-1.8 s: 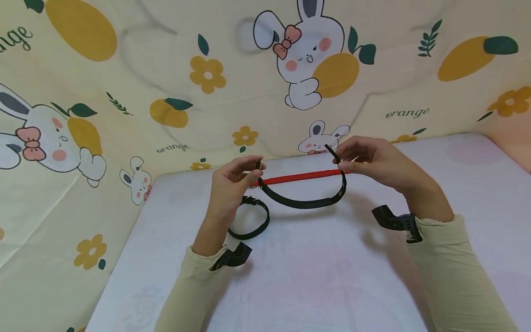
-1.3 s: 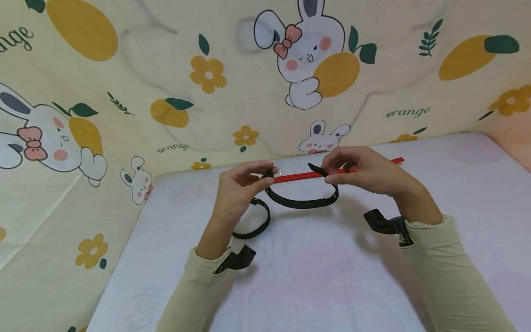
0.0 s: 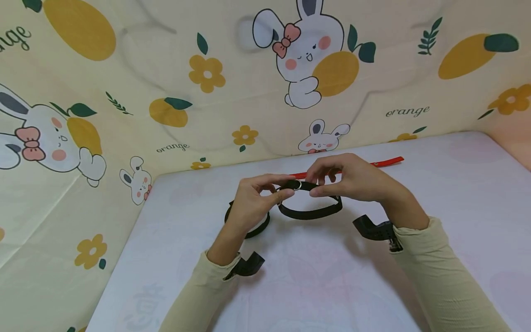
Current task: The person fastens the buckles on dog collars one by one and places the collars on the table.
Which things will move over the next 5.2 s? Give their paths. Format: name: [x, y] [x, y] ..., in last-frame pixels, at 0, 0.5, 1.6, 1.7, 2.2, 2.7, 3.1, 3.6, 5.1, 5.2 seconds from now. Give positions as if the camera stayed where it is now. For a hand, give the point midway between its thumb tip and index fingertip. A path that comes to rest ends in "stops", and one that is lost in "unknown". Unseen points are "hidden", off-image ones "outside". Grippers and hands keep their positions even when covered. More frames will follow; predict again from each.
black dog collar: [309, 215] [306, 212] [309, 213] [310, 217] [308, 218] [305, 225] [303, 218] [304, 226] stops
left hand: [299, 185] [285, 173] [291, 178] [293, 180] [297, 181] [293, 176] [287, 177] [288, 174] [297, 178] [297, 179]
right hand: [314, 189] [316, 184] [315, 179] [314, 179] [307, 183] [311, 175] [314, 172] [308, 175] [309, 184] [308, 185]

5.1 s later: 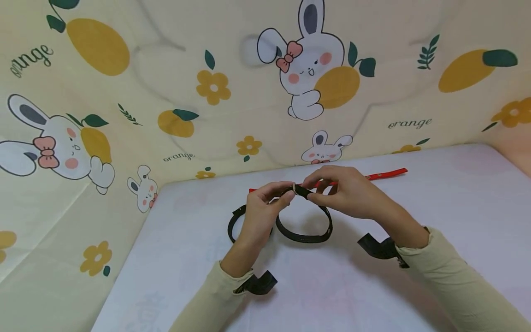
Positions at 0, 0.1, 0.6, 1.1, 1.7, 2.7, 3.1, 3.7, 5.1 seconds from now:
black dog collar: [304, 239] [303, 238] [304, 235] [303, 229] [301, 228] [303, 226] [304, 225] [300, 221] [300, 219]
left hand: [299, 188] [300, 189] [298, 187] [289, 181] [281, 177] [284, 179] [292, 183] [281, 179] [292, 179]
right hand: [311, 194] [310, 195] [304, 196] [305, 193] [306, 193] [305, 193] [304, 195] [303, 190] [309, 175]

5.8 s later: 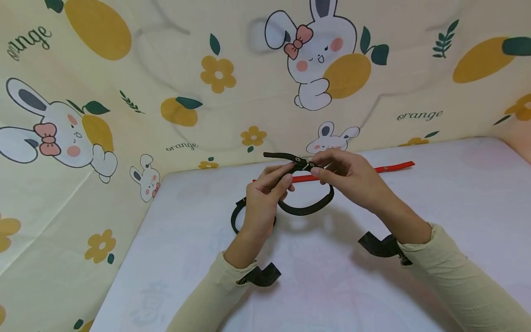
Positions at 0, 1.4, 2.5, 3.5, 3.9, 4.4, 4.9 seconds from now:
left hand: [297, 170] [284, 164] [303, 177] [303, 178] [294, 170] [289, 168] [282, 166]

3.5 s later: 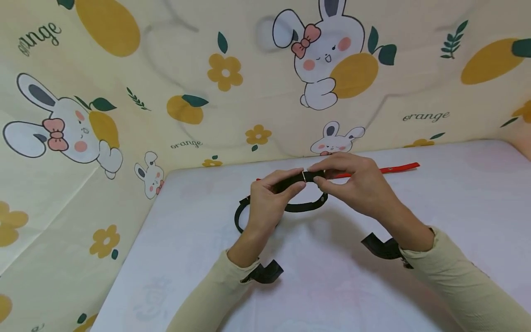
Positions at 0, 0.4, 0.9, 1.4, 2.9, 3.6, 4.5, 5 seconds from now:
black dog collar: [304, 207] [304, 206] [306, 209] [307, 211] [303, 206] [306, 220] [308, 229] [308, 229]
left hand: [308, 177] [299, 169] [294, 167] [287, 165] [292, 181] [296, 199] [287, 200] [265, 181]
right hand: [317, 175] [314, 175] [316, 173] [318, 172] [328, 169] [328, 195] [352, 189] [418, 162]

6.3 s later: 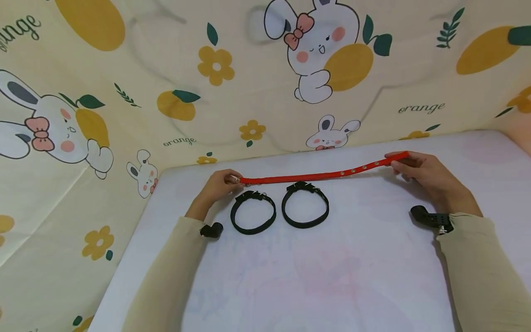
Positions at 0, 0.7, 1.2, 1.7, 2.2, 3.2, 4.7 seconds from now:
red dog collar: [325, 175] [323, 173] [317, 182] [310, 187] [314, 187] stops
left hand: [248, 182] [248, 158] [258, 141] [281, 144] [301, 155] stops
right hand: [394, 160] [399, 148] [366, 127] [325, 149] [318, 158] stops

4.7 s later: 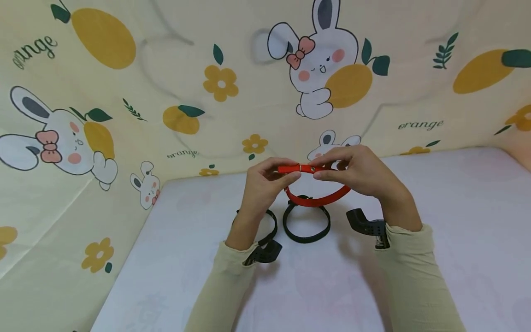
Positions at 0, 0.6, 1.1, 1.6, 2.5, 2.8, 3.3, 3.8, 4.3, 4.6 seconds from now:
red dog collar: [316, 202] [307, 205] [306, 204] [306, 203] [306, 200] [305, 198] [302, 194] [306, 200] [305, 195] [304, 195]
left hand: [303, 169] [299, 162] [299, 162] [298, 161] [293, 157] [290, 155] [283, 151] [291, 156] [281, 153] [278, 151]
right hand: [316, 173] [317, 165] [307, 157] [304, 159] [300, 162] [301, 164] [305, 164] [303, 166] [306, 166] [308, 165]

